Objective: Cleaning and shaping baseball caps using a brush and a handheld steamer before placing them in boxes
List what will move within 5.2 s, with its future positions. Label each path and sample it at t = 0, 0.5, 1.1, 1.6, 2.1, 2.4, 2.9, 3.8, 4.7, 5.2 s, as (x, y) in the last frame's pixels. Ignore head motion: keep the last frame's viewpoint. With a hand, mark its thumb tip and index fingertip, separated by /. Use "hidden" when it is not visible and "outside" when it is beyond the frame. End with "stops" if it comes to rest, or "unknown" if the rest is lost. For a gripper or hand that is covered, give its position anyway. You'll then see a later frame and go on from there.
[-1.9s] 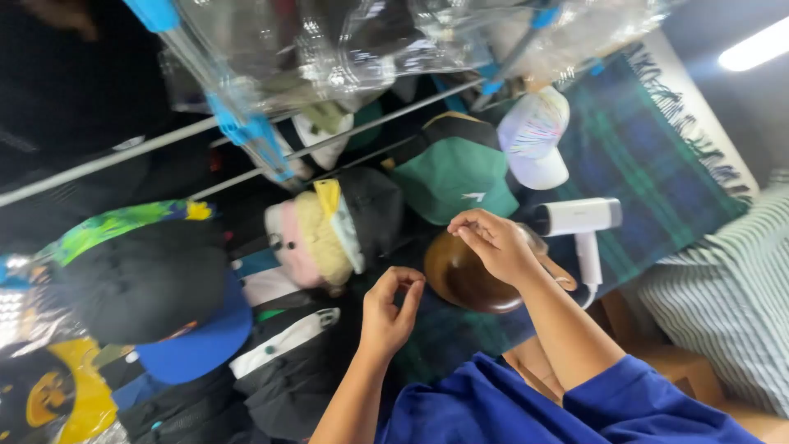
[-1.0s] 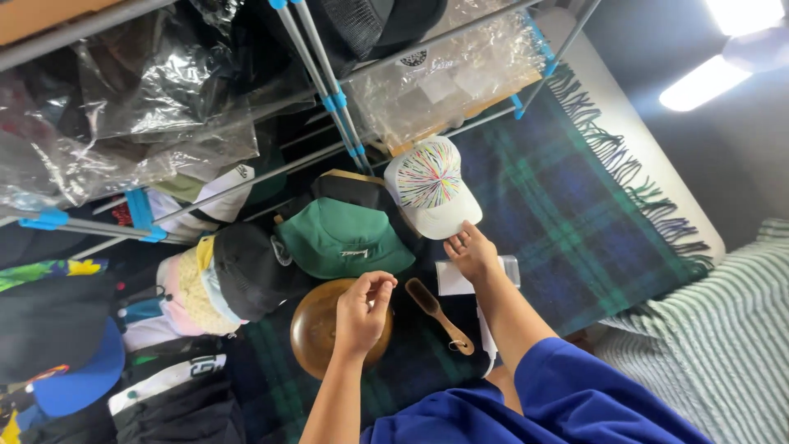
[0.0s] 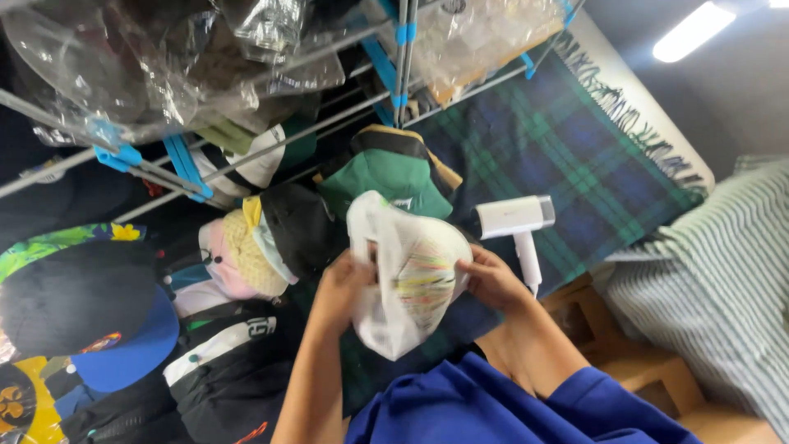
white mesh cap with multicolored streaks: (404, 274) (413, 282) (412, 289) (413, 289) (409, 288) (407, 279) (415, 288) stops
wooden-handled brush: (482, 262) (482, 262) (482, 262) (482, 262) (482, 262) (482, 262) (480, 260) (477, 256) (441, 268) (438, 265)
left hand: (372, 264)/(377, 256) (395, 250)/(394, 225) (394, 225)/(404, 223) (400, 225)/(396, 230) (339, 260)/(347, 248) (385, 281)/(375, 260) (371, 299)/(358, 282) (360, 290)/(361, 285) (433, 297)/(377, 239) (435, 294)/(367, 241)
right hand: (454, 261)/(447, 252) (461, 306)/(459, 298) (447, 337)/(443, 333) (448, 340)/(445, 341) (468, 264)/(477, 245) (417, 270)/(411, 242) (454, 251)/(433, 232) (488, 269)/(486, 250) (467, 285)/(446, 259) (462, 267)/(440, 261)

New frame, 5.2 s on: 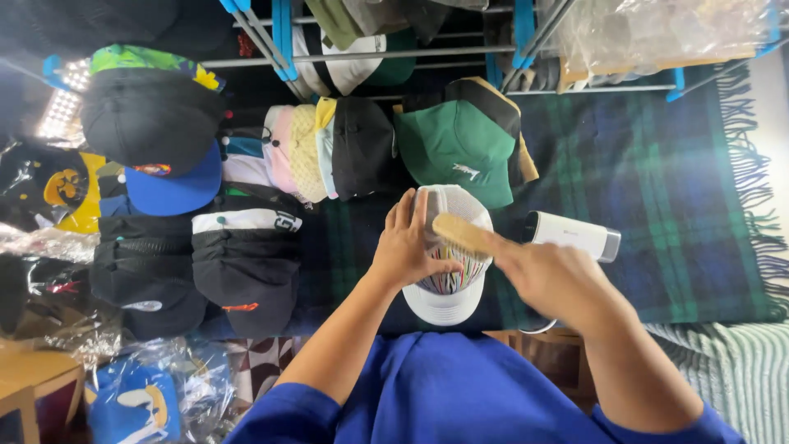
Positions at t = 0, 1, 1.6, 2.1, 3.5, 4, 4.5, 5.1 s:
wooden-handled brush: (483, 243) (496, 237) (490, 203) (492, 244) (464, 301) (438, 316) (435, 339) (477, 249)
left hand: (461, 269)/(421, 189) (462, 271)/(416, 191) (466, 272)/(415, 191) (470, 272)/(415, 191) (428, 297)/(447, 207) (430, 297)/(448, 210) stops
right hand: (505, 256)/(484, 240) (511, 255)/(504, 234) (508, 215)/(495, 204) (513, 265)/(501, 235) (448, 330)/(470, 314) (432, 339)/(449, 322) (424, 366)/(442, 350) (478, 277)/(486, 250)

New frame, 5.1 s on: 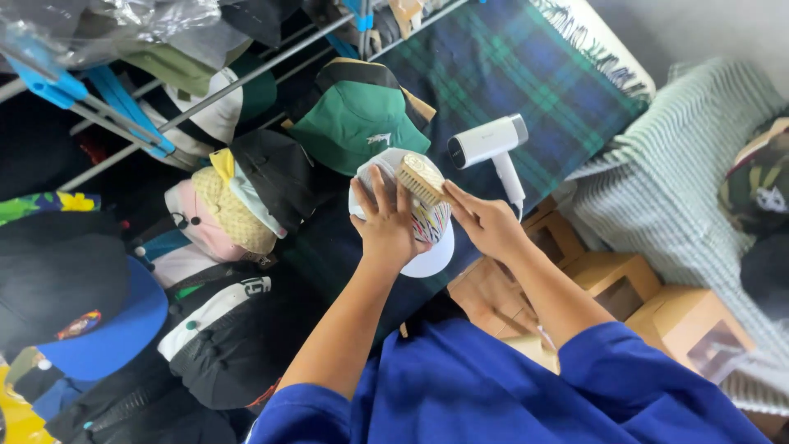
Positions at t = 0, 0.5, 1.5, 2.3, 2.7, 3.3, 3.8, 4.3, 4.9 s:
wooden-handled brush: (436, 190) (443, 158) (390, 225) (343, 190) (349, 183) (349, 213) (345, 201) (345, 218) (424, 196)
left hand: (427, 250)/(397, 176) (445, 225)/(393, 172) (414, 213)/(357, 207) (349, 205)/(333, 199) (359, 210)/(340, 192) (352, 231)/(341, 213) (342, 215)/(337, 198) (355, 228)/(352, 219) (456, 215)/(434, 203)
right hand: (454, 208)/(445, 183) (459, 164)/(451, 153) (430, 208)/(420, 210) (400, 177)/(379, 150) (404, 165)/(386, 147) (412, 161)/(392, 149) (413, 163)/(393, 151) (419, 155)/(398, 145) (408, 146)/(385, 147)

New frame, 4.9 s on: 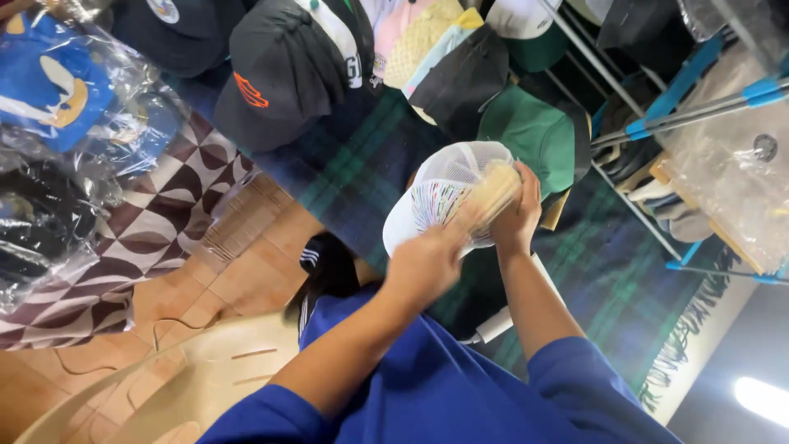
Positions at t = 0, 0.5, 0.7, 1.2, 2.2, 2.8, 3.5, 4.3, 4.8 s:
white mesh cap with multicolored streaks: (444, 200) (452, 216) (460, 213) (456, 216) stops
wooden-handled brush: (481, 205) (448, 218) (414, 198) (409, 185) (399, 266) (390, 275) (427, 275) (414, 226) (442, 218)
left hand: (467, 244)/(475, 218) (439, 248)/(438, 233) (418, 223)/(406, 192) (409, 205)/(403, 179) (392, 292)/(387, 266) (386, 302)/(383, 281) (432, 304)/(420, 278) (440, 258)/(408, 229) (445, 256)/(433, 218)

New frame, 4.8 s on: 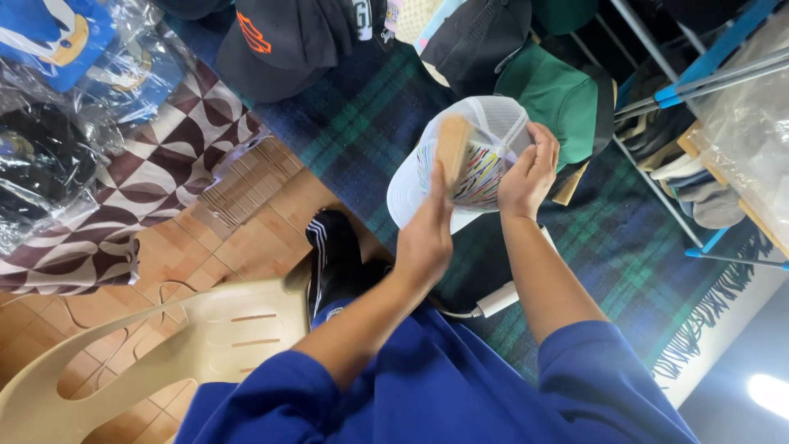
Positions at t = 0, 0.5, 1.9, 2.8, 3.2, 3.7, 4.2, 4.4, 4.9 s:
wooden-handled brush: (448, 160) (461, 100) (367, 178) (406, 105) (385, 120) (373, 115) stops
white handheld steamer: (505, 294) (505, 294) (505, 294) (505, 294) (512, 278) (556, 183) (545, 107) (489, 99) (449, 99)
left hand: (449, 207)/(439, 165) (452, 137)/(457, 95) (351, 202)/(362, 181) (388, 117)/(386, 112) (370, 124)/(374, 115) (479, 197)/(506, 109) (482, 182)/(487, 89) (495, 127)/(468, 67) (463, 105)/(476, 74)
right hand: (537, 148)/(528, 127) (537, 148)/(529, 129) (532, 141)/(526, 122) (481, 229)/(487, 213) (489, 281)/(506, 295) (549, 224)/(579, 208) (544, 143)/(576, 122) (484, 125)/(516, 120) (477, 124)/(472, 120)

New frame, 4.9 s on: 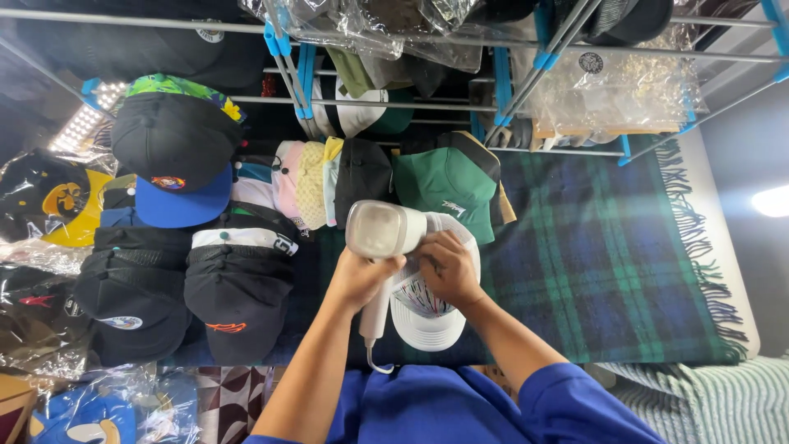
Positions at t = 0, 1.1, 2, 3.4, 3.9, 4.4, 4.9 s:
white handheld steamer: (385, 242) (386, 191) (365, 197) (329, 286) (345, 302) (372, 333) (398, 393)
left hand: (400, 261)/(388, 229) (393, 215)/(380, 190) (374, 213)/(364, 194) (346, 300)/(331, 283) (363, 315)/(344, 299) (400, 352)/(377, 333) (420, 395)/(391, 362)
right hand: (419, 257)/(413, 258) (416, 253)/(423, 212) (416, 251)/(421, 213) (415, 250)/(415, 235) (436, 248)/(417, 234) (433, 261)/(415, 246) (413, 269)/(409, 271)

